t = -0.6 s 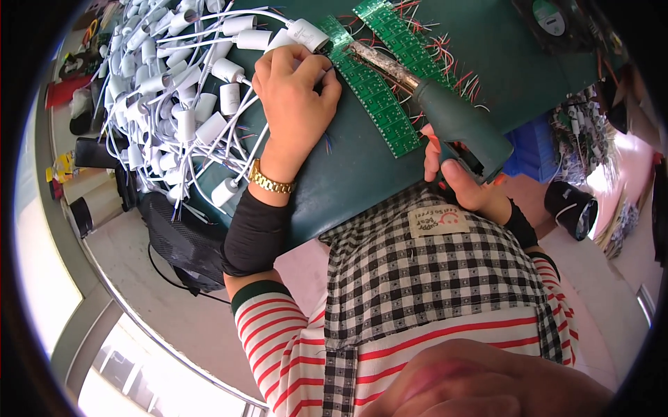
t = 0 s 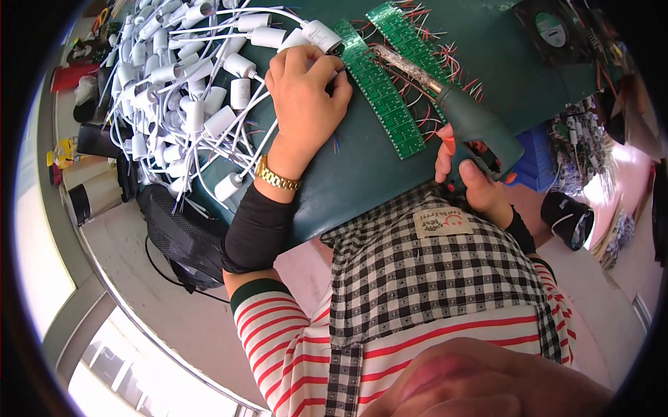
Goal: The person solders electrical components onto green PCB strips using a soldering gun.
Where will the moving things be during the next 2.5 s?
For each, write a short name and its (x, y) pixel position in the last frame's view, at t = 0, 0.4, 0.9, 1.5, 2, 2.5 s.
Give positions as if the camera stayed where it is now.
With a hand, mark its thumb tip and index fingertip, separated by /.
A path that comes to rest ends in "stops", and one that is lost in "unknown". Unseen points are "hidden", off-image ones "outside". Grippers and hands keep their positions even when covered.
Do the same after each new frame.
dark green soldering gun: (467, 118) (465, 117) (464, 117) (451, 120) (460, 122) (483, 116)
right hand: (458, 164)/(442, 130) (455, 163)/(438, 130) (455, 163)/(438, 135) (443, 167)/(432, 150) (447, 166)/(435, 147) (478, 163)/(450, 129)

